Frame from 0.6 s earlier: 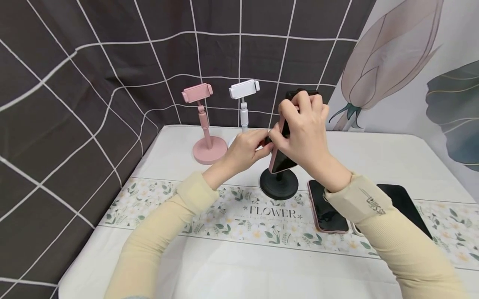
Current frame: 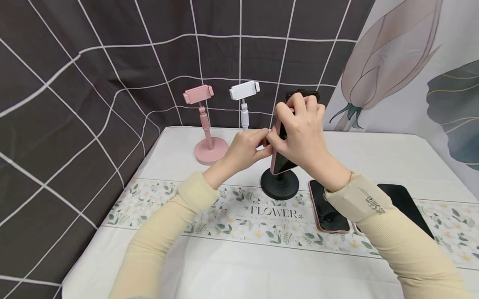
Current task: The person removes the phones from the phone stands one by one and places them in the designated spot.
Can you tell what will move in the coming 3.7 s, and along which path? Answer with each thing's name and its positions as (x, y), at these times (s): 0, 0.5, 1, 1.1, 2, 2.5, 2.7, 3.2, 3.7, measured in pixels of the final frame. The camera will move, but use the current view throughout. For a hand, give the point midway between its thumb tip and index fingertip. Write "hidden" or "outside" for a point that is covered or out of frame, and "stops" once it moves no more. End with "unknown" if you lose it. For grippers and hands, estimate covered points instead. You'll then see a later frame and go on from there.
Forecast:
pink-cased smartphone: (286, 145) (288, 145) (287, 146) (288, 145) (292, 141) (324, 139) (329, 138) (357, 132) (379, 145)
black phone stand: (281, 176) (281, 176) (281, 177) (281, 177) (282, 172) (284, 164) stops
right hand: (284, 123) (284, 124) (284, 124) (284, 124) (300, 111) (341, 104) (347, 102) (370, 94) (379, 113)

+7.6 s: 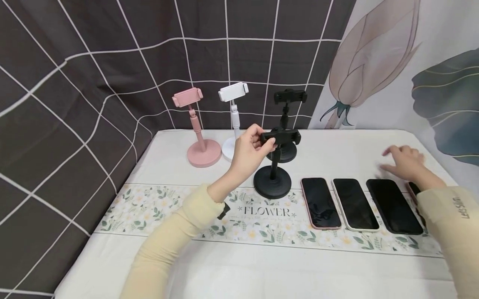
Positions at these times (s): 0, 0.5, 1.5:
black phone stand: (275, 162) (278, 162) (331, 123)
left hand: (275, 140) (278, 132) (343, 83)

